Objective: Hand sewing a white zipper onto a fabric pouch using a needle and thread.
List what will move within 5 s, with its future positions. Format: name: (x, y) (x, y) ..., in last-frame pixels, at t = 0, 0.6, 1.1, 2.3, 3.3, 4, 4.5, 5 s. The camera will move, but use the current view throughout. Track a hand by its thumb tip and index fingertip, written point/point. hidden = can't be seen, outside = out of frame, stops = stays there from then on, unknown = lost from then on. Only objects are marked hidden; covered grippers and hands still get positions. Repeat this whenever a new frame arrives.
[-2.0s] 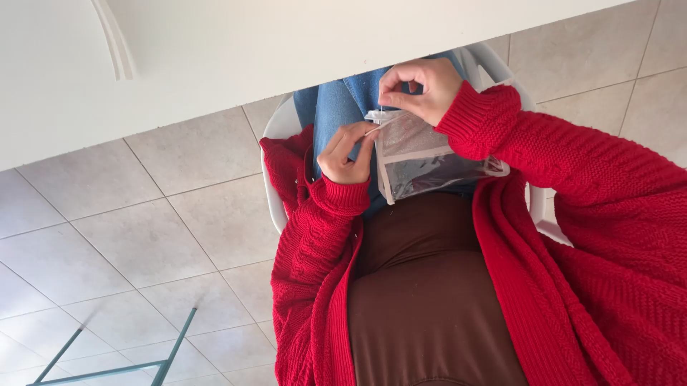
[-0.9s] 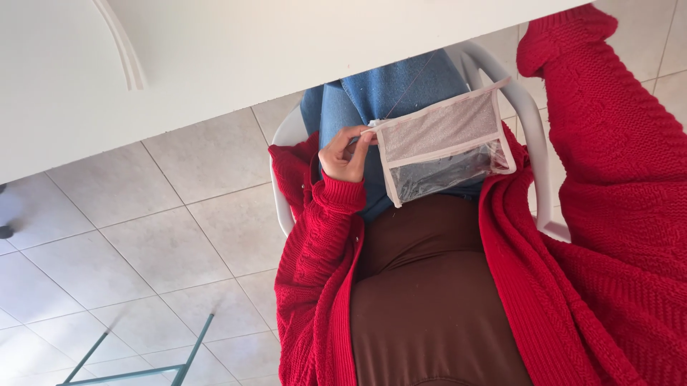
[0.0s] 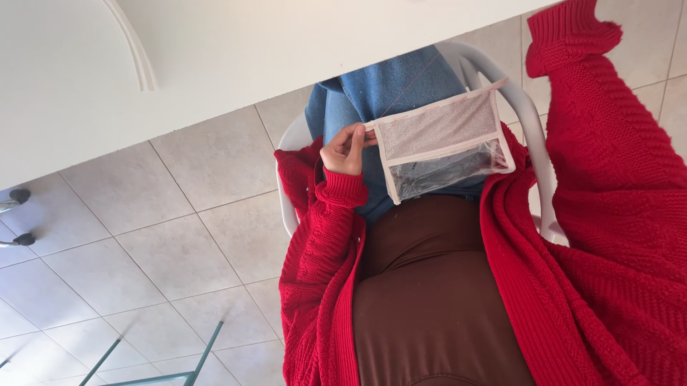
mesh and clear plastic zipper pouch: (442, 145) (415, 159) (412, 160) (441, 154) (426, 205) stops
sewing needle with orange thread: hidden (373, 122) (371, 124) hidden hidden hidden hidden (329, 52)
black thread snips: hidden hidden hidden hidden hidden (384, 126) (491, 52) outside
left hand: (362, 127)/(367, 125) (366, 130)/(371, 131) (366, 131)/(371, 133) (367, 120)/(368, 112) (347, 103)/(356, 126) (306, 143)/(326, 166) (243, 104)/(274, 133) (315, 46)/(302, 57)
right hand: (432, 60)/(426, 61) (371, 114)/(380, 119) (368, 120)/(380, 123) outside unknown

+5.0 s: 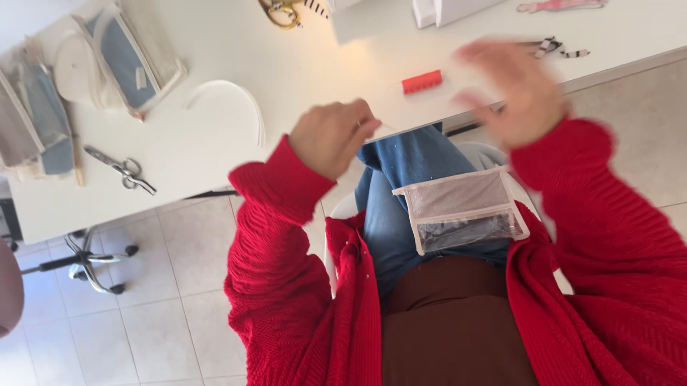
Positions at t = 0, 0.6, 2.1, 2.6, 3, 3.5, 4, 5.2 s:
sewing needle with orange thread: (384, 125) (390, 160) (378, 139) (375, 158) (361, 158) (322, 172) (376, 189) (362, 174)
left hand: (377, 121)/(368, 129) (393, 155)/(394, 153) (372, 139)/(370, 139) (371, 156)/(378, 153) (345, 157)/(361, 155) (315, 175)/(321, 175) (366, 189)/(374, 186) (364, 175)/(365, 174)
right hand: (451, 99)/(456, 54) (386, 162)/(381, 108) (385, 139)/(386, 134) (380, 159)/(378, 164) (411, 146)/(406, 150) (504, 80)/(512, 84) (405, 170)/(400, 178) (386, 196)/(384, 203)

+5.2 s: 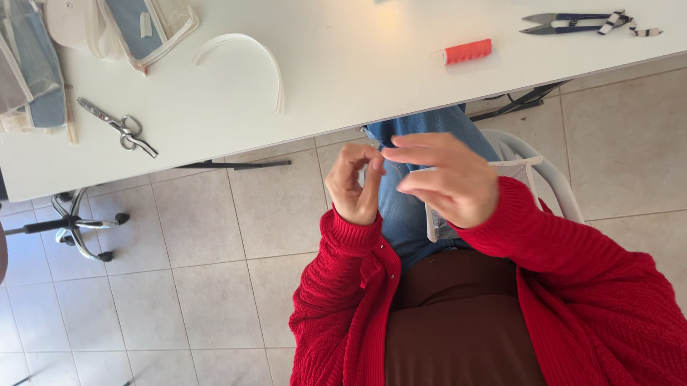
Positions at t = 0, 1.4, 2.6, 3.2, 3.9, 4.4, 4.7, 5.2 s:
mesh and clear plastic zipper pouch: (472, 204) (472, 204) (478, 225) (458, 197) (451, 200) (432, 192) stops
sewing needle with orange thread: (380, 154) (436, 81) (437, 72) stops
white fabric tape strip: (255, 42) (255, 42) (255, 42) (255, 42) (273, 70) (334, 200) (372, 199) (380, 198)
left hand: (377, 156)/(379, 155) (285, 99)/(282, 65) (439, 231)/(415, 183) (419, 183)/(407, 159) (272, 109)/(271, 109) (329, 201)/(318, 193) (361, 203)/(354, 196) (373, 208)/(367, 202)
right hand: (409, 180)/(404, 188) (449, 62)/(450, 76) (484, 203)/(470, 206) (501, 174)/(485, 146) (489, 187)/(470, 165) (336, 209)/(346, 199) (369, 204)/(375, 201) (383, 199)/(385, 198)

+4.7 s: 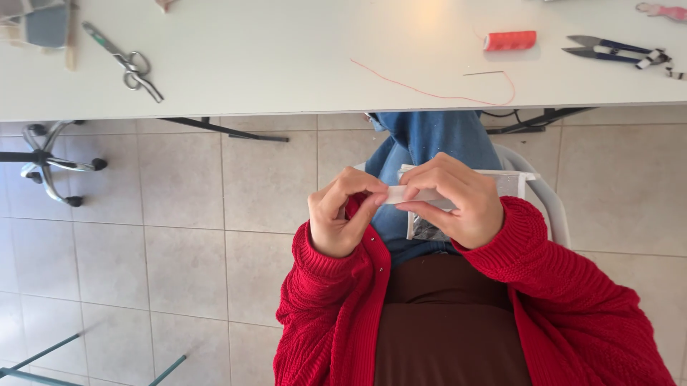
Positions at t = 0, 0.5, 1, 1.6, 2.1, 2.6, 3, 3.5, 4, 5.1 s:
white fabric tape strip: (406, 194) (414, 196) (437, 158) (423, 189) (413, 189) (414, 191) (412, 193) (411, 189) (395, 206) (387, 191)
left hand: (388, 196)/(384, 187) (399, 203)/(396, 197) (395, 178)/(390, 170) (404, 188)/(402, 178) (410, 193)/(405, 188) (405, 191)/(391, 177) (409, 194)/(393, 184) (383, 198)/(361, 201) (418, 197)/(415, 188) (349, 190)/(346, 186)
right hand: (397, 199)/(404, 197) (411, 196)/(414, 196) (447, 180)/(449, 148) (413, 188)/(420, 188) (418, 187)/(424, 191) (419, 188)/(426, 195) (421, 185)/(427, 190) (434, 182)/(441, 185) (425, 189)/(431, 193) (479, 188)/(484, 186)

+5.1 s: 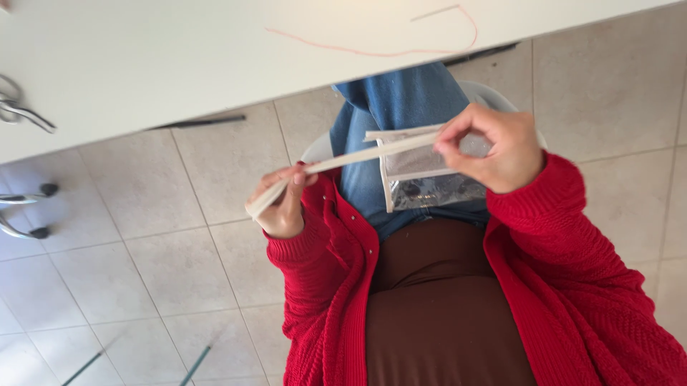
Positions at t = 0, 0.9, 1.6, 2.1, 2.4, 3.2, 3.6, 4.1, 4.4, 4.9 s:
mesh and clear plastic zipper pouch: (435, 172) (411, 164) (406, 167) (408, 171) (405, 177) (362, 195) (414, 147) (423, 169) (421, 170) (425, 176)
white fabric tape strip: (343, 161) (385, 137) (408, 134) (448, 123) (450, 126) (409, 163) (405, 104) (428, 111) stops
left hand: (299, 171)/(297, 167) (374, 143)/(370, 131) (382, 153)/(374, 133) (376, 159)/(372, 142) (379, 161)/(375, 150) (337, 131)/(394, 111) (395, 119)/(385, 104) (392, 162)/(382, 125) (381, 153)/(387, 139) (401, 180)/(385, 173)
right hand: (441, 141)/(446, 138) (397, 135)/(398, 129) (390, 139)/(390, 136) (387, 145)/(390, 146) (389, 145)/(388, 147) (409, 249)/(404, 249) (484, 115)/(469, 127) (463, 166)/(444, 143) (462, 204)/(428, 167) (456, 200)/(442, 171)

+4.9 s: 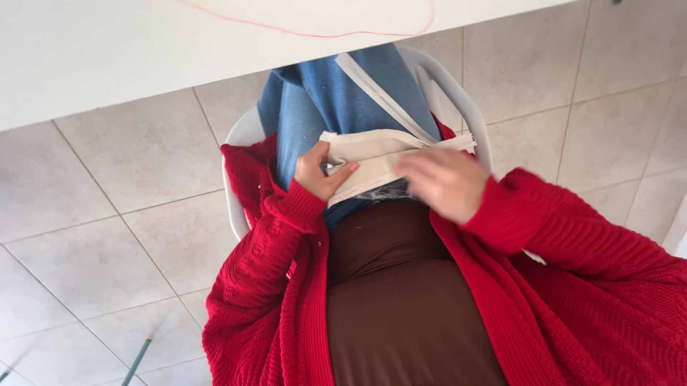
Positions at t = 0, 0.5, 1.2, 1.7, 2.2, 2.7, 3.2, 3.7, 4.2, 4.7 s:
white fabric tape strip: (384, 99) (384, 99) (384, 99) (384, 99) (384, 99) (350, 123) (358, 149) (342, 144) (337, 146) (331, 146)
left hand: (354, 167)/(337, 159) (355, 178)/(346, 154) (354, 203)/(343, 143) (345, 180)/(339, 165) (348, 169)/(335, 156) (360, 171)/(343, 169) (341, 150)/(334, 135) (343, 146)/(338, 141) stops
right hand: (411, 186)/(397, 159) (427, 163)/(427, 144) (432, 180)/(430, 155) (428, 158)/(434, 152) (412, 125)/(417, 109) (353, 129)/(362, 122) (367, 142)/(364, 145) (351, 136)/(347, 132) (355, 140)/(352, 139) (344, 142)/(344, 142)

